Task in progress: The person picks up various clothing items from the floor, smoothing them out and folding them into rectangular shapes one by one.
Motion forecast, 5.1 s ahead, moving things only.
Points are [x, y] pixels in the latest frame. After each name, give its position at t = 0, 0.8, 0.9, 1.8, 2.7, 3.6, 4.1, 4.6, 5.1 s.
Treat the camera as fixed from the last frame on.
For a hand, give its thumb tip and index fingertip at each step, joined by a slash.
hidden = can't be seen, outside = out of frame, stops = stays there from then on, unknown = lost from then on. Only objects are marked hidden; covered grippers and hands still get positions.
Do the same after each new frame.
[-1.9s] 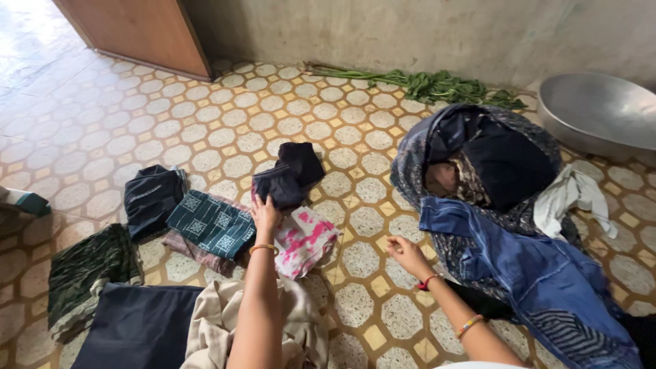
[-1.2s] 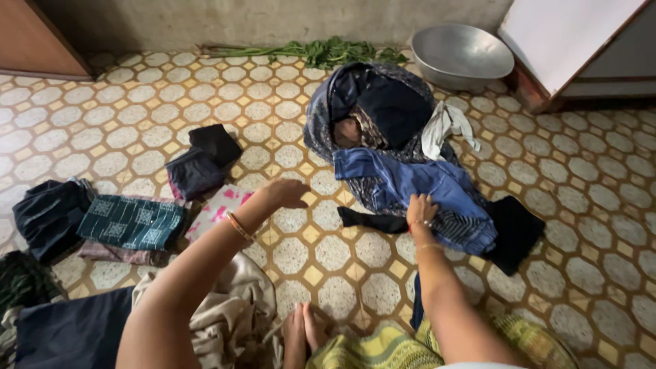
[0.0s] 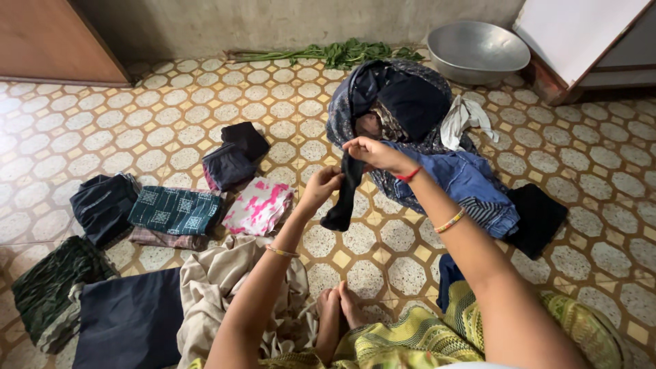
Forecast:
black sock: [347, 190] [344, 168] [342, 171] [353, 165] [337, 162] [328, 166] [332, 170] [314, 164] [319, 164]
left hand: [342, 176]/[345, 175] [341, 160]/[334, 159] [339, 158]/[333, 154] [344, 162]/[339, 153] [316, 152]/[322, 157] [319, 160]/[322, 156] [319, 160]/[319, 155] [304, 154]/[308, 152] [319, 153]/[323, 153]
right hand: [354, 150]/[347, 153] [346, 154]/[347, 149] [348, 150]/[348, 145] [353, 138]/[354, 138] [344, 152]/[345, 147] [411, 115]/[409, 115] [432, 101]/[435, 108] [321, 201]/[321, 165] [334, 163]/[335, 154]

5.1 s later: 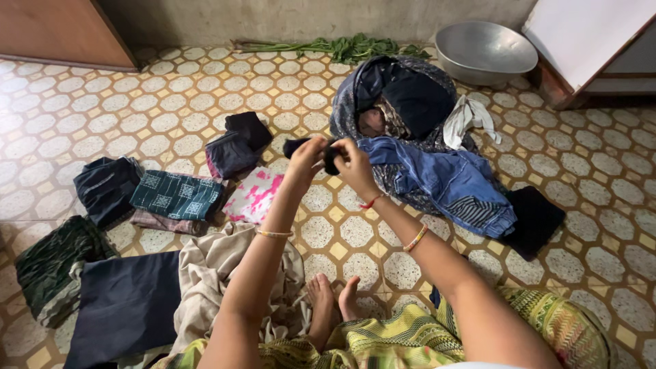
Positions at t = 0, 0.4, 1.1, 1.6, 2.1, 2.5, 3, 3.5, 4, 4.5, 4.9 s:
black sock: [320, 154] [344, 182] [326, 171] [318, 169] [326, 167] [331, 161] [315, 164] [346, 165] [324, 146] [314, 153] [320, 150]
left hand: [320, 146]/[323, 146] [320, 160]/[319, 156] [315, 171]/[318, 165] [308, 168]/[308, 166] [313, 172]/[313, 162] [330, 168]/[325, 168] [306, 162]/[307, 147] [331, 159]/[348, 161] [329, 152]/[331, 147] [318, 145]/[319, 150] [334, 162]/[332, 154]
right hand: [334, 156]/[335, 147] [342, 161]/[346, 154] [335, 173]/[337, 168] [326, 174]/[327, 170] [336, 169]/[339, 166] [340, 165]/[338, 153] [326, 165]/[318, 163] [344, 149]/[334, 145] [345, 137]/[342, 137] [350, 131]/[350, 134] [337, 142]/[341, 145]

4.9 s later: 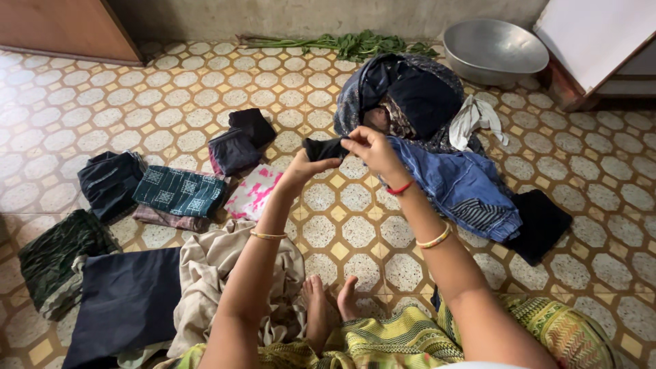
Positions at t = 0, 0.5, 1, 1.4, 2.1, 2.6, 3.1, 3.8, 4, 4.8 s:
black sock: [325, 150] [331, 145] [334, 139] [321, 140] [326, 151] [329, 152] [329, 149] [337, 132] [339, 137] [344, 124]
left hand: [339, 162]/[337, 154] [326, 146]/[333, 150] [320, 140]/[326, 140] [305, 135]/[314, 138] [326, 148]/[326, 148] [327, 144]/[330, 145] [328, 143]/[332, 141] [272, 132]/[283, 137] [271, 126]/[280, 147] [302, 136]/[289, 111]
right hand: [343, 142]/[347, 145] [349, 131]/[346, 126] [360, 127]/[364, 119] [375, 126]/[381, 115] [356, 127]/[357, 127] [337, 147]/[341, 145] [341, 144]/[349, 127] [402, 111]/[396, 115] [405, 111]/[400, 115] [414, 105]/[405, 110]

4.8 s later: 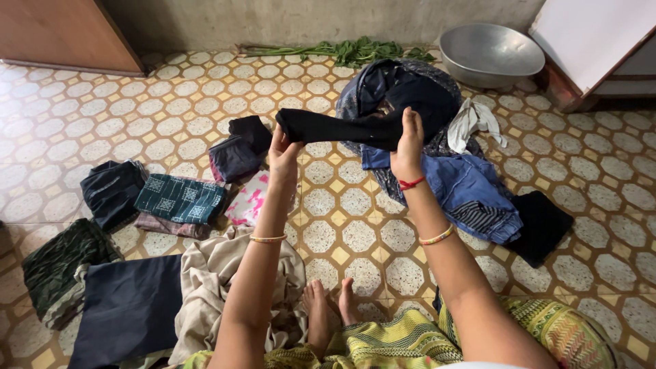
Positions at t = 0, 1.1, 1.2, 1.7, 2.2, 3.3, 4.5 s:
black sock: [341, 129] [363, 180] [354, 178] [336, 156] [331, 145] [344, 145] [347, 161]
left hand: [300, 142]/[287, 117] [357, 167]/[352, 157] [352, 161]/[351, 155] [334, 147]/[333, 150] [322, 140]/[320, 142] [325, 141]/[320, 138] [352, 163]/[346, 155]
right hand: [410, 110]/[402, 115] [351, 142]/[353, 139] [356, 138]/[356, 128] [349, 143]/[345, 138] [354, 140]/[349, 139] [356, 132]/[357, 128] [370, 122]/[365, 129]

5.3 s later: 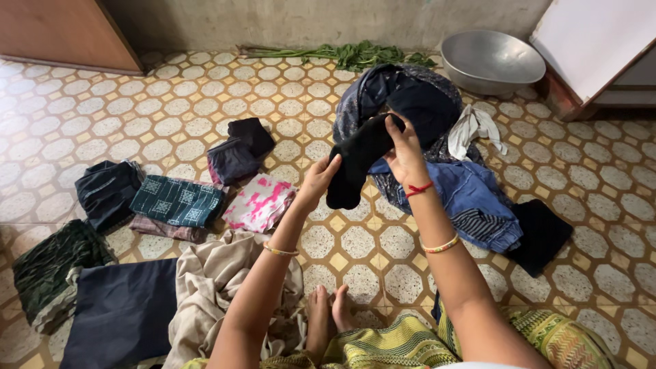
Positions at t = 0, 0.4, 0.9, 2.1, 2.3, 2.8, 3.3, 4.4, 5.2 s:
black sock: [359, 159] [356, 156] [380, 151] [328, 189] [340, 173] [348, 188] [340, 195] [358, 217] [366, 197]
left hand: [338, 157]/[346, 161] [331, 157]/[340, 159] [342, 193]/[345, 190] [324, 159]/[321, 164] [321, 156]/[323, 160] [326, 164]/[322, 161] [332, 216]/[326, 211] [346, 221]/[342, 220] [364, 208]/[360, 201]
right hand: [391, 121]/[391, 116] [406, 115]/[399, 120] [434, 107]/[424, 110] [353, 162]/[348, 168] [355, 169]/[349, 166] [359, 161]/[358, 157] [348, 211]/[348, 204] [363, 205]/[365, 200] [369, 189]/[371, 181]

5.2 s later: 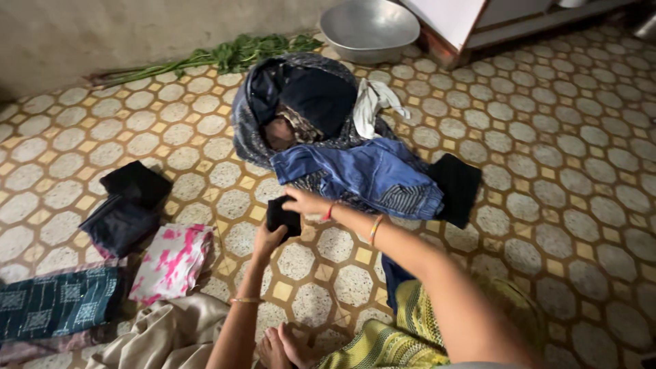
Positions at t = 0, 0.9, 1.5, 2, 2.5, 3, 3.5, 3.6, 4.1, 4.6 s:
black sock: [284, 216] [292, 242] [266, 242] [268, 231] [323, 237] [322, 243] [367, 271] [365, 276] [353, 287] [353, 287]
folded navy blue sock: [394, 279] [394, 278] [317, 241] [317, 241] [317, 241] [326, 250] [376, 277] [375, 281] [346, 288] [346, 288]
black sock: hidden [411, 278] [350, 240] [350, 240] [350, 240] [353, 234] [326, 209] [320, 210] [239, 261] [225, 284]
left hand: [286, 229]/[280, 221] [289, 247]/[289, 241] [267, 234]/[269, 234] [274, 233]/[263, 224] [349, 253]/[327, 240] [320, 239]/[321, 217] [362, 270]/[343, 250] [354, 258]/[330, 237] [248, 227]/[246, 222] [235, 239]/[248, 250]
right hand: [284, 208]/[284, 198] [398, 274]/[392, 266] [307, 211]/[311, 197] [334, 218]/[334, 208] [338, 233]/[340, 210] [342, 228]/[337, 210] [318, 188]/[315, 183] [311, 186]/[308, 181] [267, 175]/[264, 171] [285, 143]/[280, 145]

